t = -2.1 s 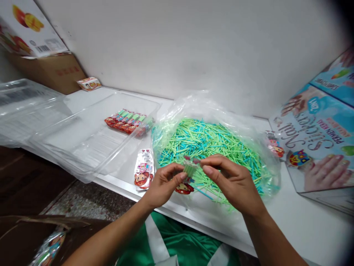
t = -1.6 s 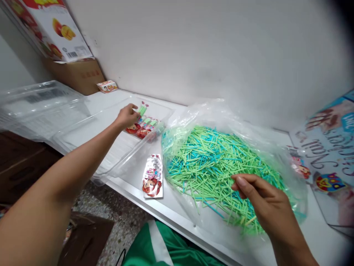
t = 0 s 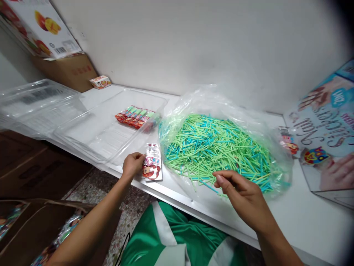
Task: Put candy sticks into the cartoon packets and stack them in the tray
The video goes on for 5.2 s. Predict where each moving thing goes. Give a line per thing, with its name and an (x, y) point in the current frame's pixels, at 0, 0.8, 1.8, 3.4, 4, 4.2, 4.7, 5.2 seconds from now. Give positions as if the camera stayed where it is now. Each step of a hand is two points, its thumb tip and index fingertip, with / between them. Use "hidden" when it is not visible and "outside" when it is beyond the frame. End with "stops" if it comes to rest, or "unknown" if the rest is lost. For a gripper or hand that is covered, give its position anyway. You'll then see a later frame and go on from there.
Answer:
cartoon candy packet: (152, 163) (151, 161) (187, 184) hidden (223, 127) (209, 123) (209, 131) (198, 160)
bunch of green candy sticks: hidden hidden hidden (221, 142) (219, 150) (238, 145) (227, 150) (222, 156)
left hand: (145, 155)/(144, 159) (144, 154)/(144, 155) (194, 168)/(195, 170) unknown
right hand: (218, 179)/(214, 177) (211, 182)/(205, 179) (225, 183)/(223, 186) (223, 148)/(224, 148) (217, 153)/(217, 155) (237, 132)/(235, 140) (226, 140)/(217, 144) (212, 157)/(223, 162)

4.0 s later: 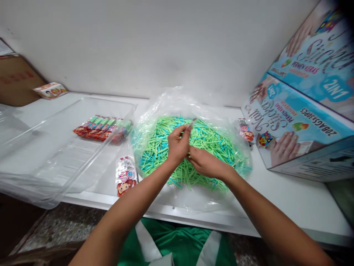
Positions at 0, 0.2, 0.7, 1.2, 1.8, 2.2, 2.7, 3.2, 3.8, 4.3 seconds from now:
cartoon candy packet: (188, 130) (174, 128) (175, 136) (170, 168) (173, 182) (175, 176) (175, 176) (176, 177) (180, 182) (171, 203)
bunch of green candy sticks: (189, 153) (204, 145) (194, 153) (192, 159) (194, 161) (190, 171) (188, 170) (186, 175) (185, 180) (181, 183)
left hand: (190, 126)/(192, 128) (178, 128)/(181, 127) (176, 134)/(178, 134) (176, 159)/(176, 157) (185, 176)/(186, 179) (182, 177)/(181, 179) (180, 177)/(180, 179) (180, 178)/(181, 179) (183, 186)/(186, 183) (189, 186)/(187, 193)
right hand: (187, 156)/(188, 158) (200, 133)/(201, 141) (192, 143)/(186, 147) (183, 161)/(194, 164) (182, 169)/(183, 174) (193, 180)/(179, 165) (192, 178)/(185, 180) (194, 184)/(197, 185) (194, 182)/(185, 168) (180, 180)/(170, 168)

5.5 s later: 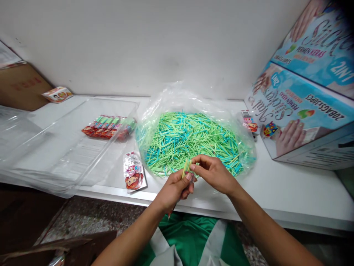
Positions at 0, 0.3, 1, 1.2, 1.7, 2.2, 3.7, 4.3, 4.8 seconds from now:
cartoon candy packet: (180, 191) (180, 191) (181, 191) (182, 191) (183, 189) (182, 189) (165, 166) (101, 122) (109, 128)
bunch of green candy sticks: (188, 170) (188, 170) (191, 171) (191, 171) (191, 172) (191, 174) (165, 160) (102, 116) hidden
left hand: (192, 173)/(195, 180) (193, 174)/(195, 182) (193, 177)/(199, 183) (193, 177)/(200, 183) (193, 176)/(199, 183) (194, 177)/(198, 185) (167, 168)/(167, 167) (104, 121)/(97, 114) (116, 125)/(113, 120)
right hand: (191, 166)/(190, 167) (192, 168)/(191, 169) (194, 162)/(193, 171) (195, 162)/(191, 168) (194, 167)/(191, 169) (193, 169)/(190, 166) (180, 148)/(177, 146) (184, 150)/(183, 146) (183, 150)/(183, 147)

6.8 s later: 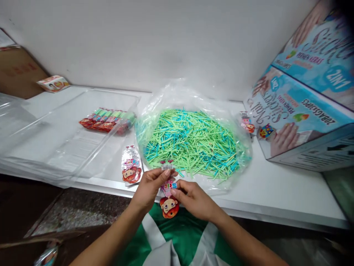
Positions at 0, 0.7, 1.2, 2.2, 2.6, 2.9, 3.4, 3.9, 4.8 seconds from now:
cartoon candy packet: (168, 190) (165, 189) (162, 188) (186, 125) (177, 129) (176, 129) (175, 140) (175, 156) (175, 165)
bunch of green and blue candy sticks: hidden hidden hidden (192, 141) (192, 137) (194, 132) (201, 127) (192, 136) (189, 145)
left hand: (170, 171)/(174, 171) (167, 167)/(166, 169) (164, 167)/(163, 170) (192, 123)/(191, 126) (177, 120)/(175, 120) (175, 122)/(174, 122) (178, 130)/(177, 131) (180, 141)/(180, 141) (182, 148)/(184, 152)
right hand: (174, 191)/(177, 199) (190, 159)/(189, 160) (183, 165)/(184, 164) (193, 146)/(189, 150) (195, 130)/(189, 133) (190, 135)/(185, 137) (197, 129)/(191, 131) (192, 139)/(191, 145) (191, 151)/(195, 155)

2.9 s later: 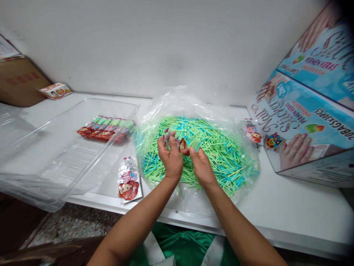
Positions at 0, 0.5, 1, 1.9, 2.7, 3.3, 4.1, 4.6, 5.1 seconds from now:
cartoon candy packet: (176, 142) (175, 154) (174, 172) (173, 184) (174, 177) (178, 198) (183, 210) stops
bunch of green and blue candy sticks: (195, 146) (202, 141) (193, 150) (189, 161) (188, 174) (192, 179) (187, 176) stops
left hand: (174, 137)/(173, 136) (177, 146)/(176, 146) (179, 158)/(180, 157) (182, 166)/(184, 169) (179, 175)/(181, 175) (190, 186)/(190, 194) (186, 183)/(190, 192) (188, 184)/(191, 191) (189, 184)/(190, 192)
right hand: (191, 150)/(185, 151) (199, 144)/(192, 145) (193, 154)/(192, 159) (192, 169)/(196, 174) (193, 181)/(200, 185) (192, 184)/(186, 174) (195, 178)/(192, 172) (192, 175)/(193, 177) (192, 173)/(190, 172)

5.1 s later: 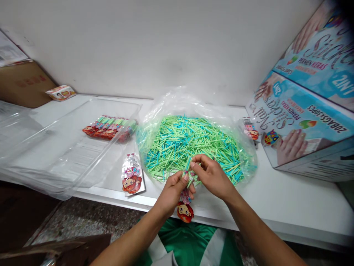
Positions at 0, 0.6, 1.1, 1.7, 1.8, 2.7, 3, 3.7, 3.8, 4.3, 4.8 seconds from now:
cartoon candy packet: (185, 197) (186, 198) (186, 198) (183, 203) (180, 203) (175, 195) (176, 198) (173, 186) (173, 181) (168, 169) (87, 116)
bunch of green and blue candy sticks: (189, 168) (190, 170) (190, 172) (187, 183) (185, 183) (178, 173) (179, 179) (174, 170) (173, 170) (171, 167) (88, 106)
left hand: (190, 174)/(191, 182) (191, 175)/(192, 182) (191, 176)/(192, 185) (191, 180)/(191, 187) (188, 181)/(188, 187) (184, 179)/(182, 178) (187, 181)/(183, 180) (183, 176)/(181, 171) (183, 179)/(180, 167) (176, 176)/(175, 166) (90, 109)/(87, 105)
right hand: (192, 164)/(190, 164) (195, 167)/(194, 163) (192, 165)/(192, 166) (187, 168)/(184, 174) (185, 168)/(183, 174) (191, 146)/(189, 142) (187, 151)/(185, 149) (186, 166)/(183, 168) (186, 165)/(183, 168) (184, 160)/(181, 162) (185, 153)/(182, 152)

